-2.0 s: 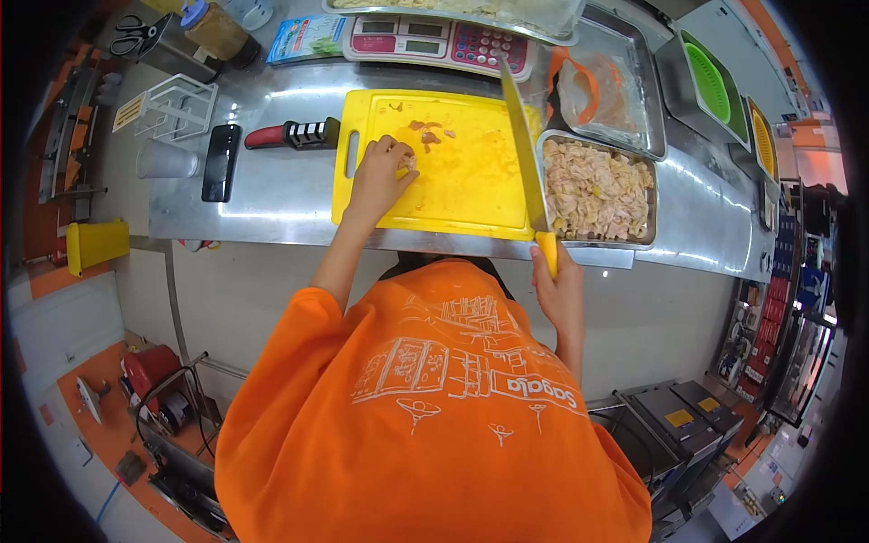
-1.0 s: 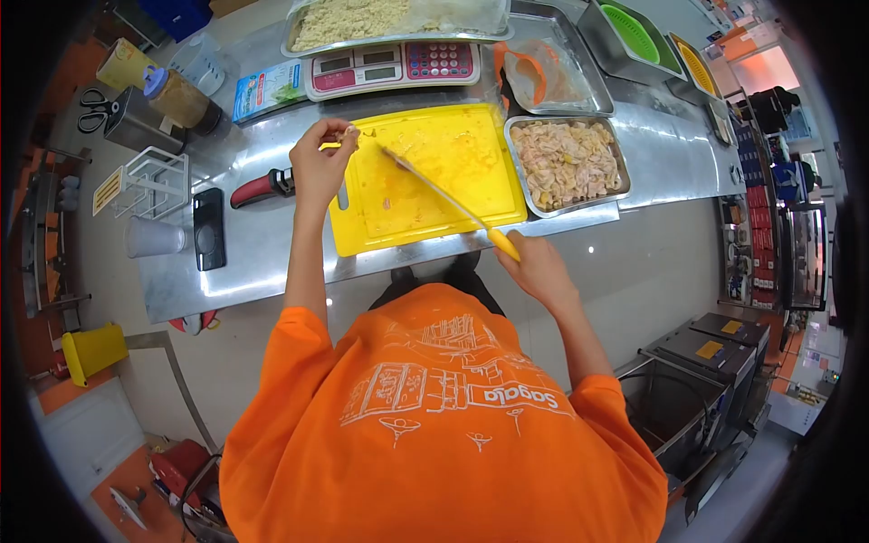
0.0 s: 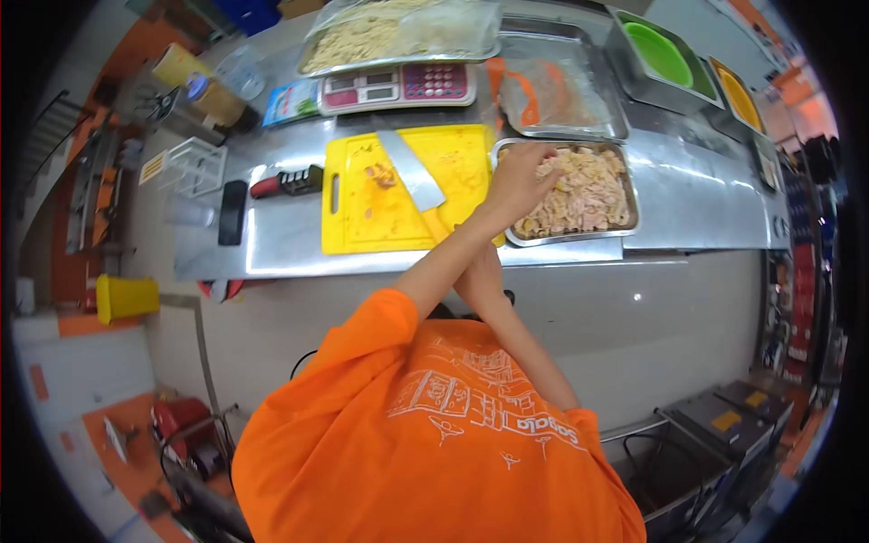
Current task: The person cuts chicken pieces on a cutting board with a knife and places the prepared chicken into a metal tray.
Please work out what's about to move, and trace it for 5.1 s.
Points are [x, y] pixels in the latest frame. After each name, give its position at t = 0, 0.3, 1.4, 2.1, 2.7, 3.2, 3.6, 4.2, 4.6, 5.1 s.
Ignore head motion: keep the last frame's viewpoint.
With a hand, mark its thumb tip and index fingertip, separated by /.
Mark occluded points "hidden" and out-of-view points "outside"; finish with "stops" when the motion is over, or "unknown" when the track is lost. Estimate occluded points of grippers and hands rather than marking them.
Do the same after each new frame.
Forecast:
large knife with yellow handle: [421, 190] [435, 189] [433, 209] [444, 191] [362, 186] stops
clear and orange plastic bag: [546, 95] [546, 95] [546, 95] [546, 95] [546, 95] [546, 95] [462, 96] stops
left hand: [557, 175]/[553, 155] [364, 215]/[355, 206] [367, 197]/[362, 164] [374, 182]/[375, 172] [371, 183]/[375, 178] [525, 104]/[529, 94] [468, 123]/[463, 119] [474, 178]/[471, 177] [523, 159]/[518, 155] [608, 179]/[617, 171]
right hand: [449, 255]/[453, 240] [464, 240]/[469, 218] [452, 253]/[454, 266] [451, 233]/[462, 235] [478, 234]/[486, 224] [541, 270]/[549, 266] [649, 196]/[652, 206] [615, 178]/[621, 173] [608, 172]/[615, 166] [643, 256]/[646, 254]

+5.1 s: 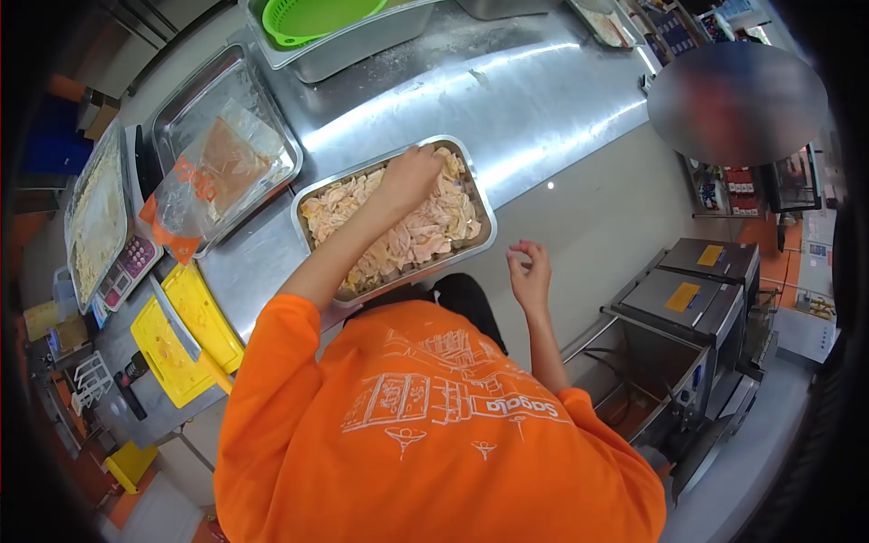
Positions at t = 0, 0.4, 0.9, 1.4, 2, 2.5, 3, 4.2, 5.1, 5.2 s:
left hand: [425, 182]/[435, 162] [453, 194]/[450, 177] [457, 189]/[452, 180] [469, 235]/[464, 216] [361, 266]/[356, 256] [365, 286]/[360, 278] [418, 203]/[419, 192] [434, 209]/[424, 200] [358, 231]/[355, 229] [371, 228]/[367, 222]
right hand: [511, 254]/[515, 248] [528, 249]/[530, 244] [541, 238]/[542, 233] [528, 239]/[527, 233] [488, 225]/[486, 223] [489, 217]/[486, 214] stops

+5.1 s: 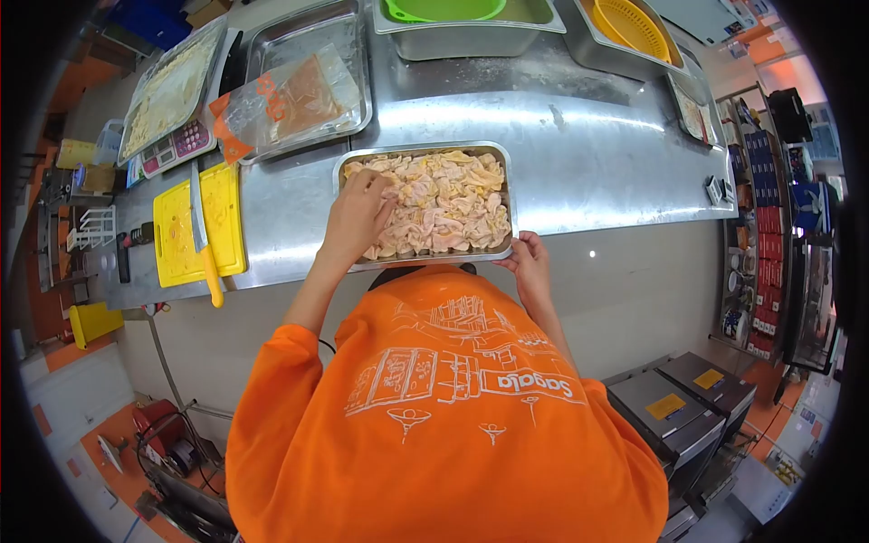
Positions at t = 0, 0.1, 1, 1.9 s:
left hand: [389, 198]/[388, 196] [403, 203]/[401, 196] [344, 171]/[339, 135] [353, 304]/[348, 294]
right hand: [514, 237]/[513, 236] [514, 237]/[514, 237] [573, 259]/[575, 255] [537, 316]/[536, 314]

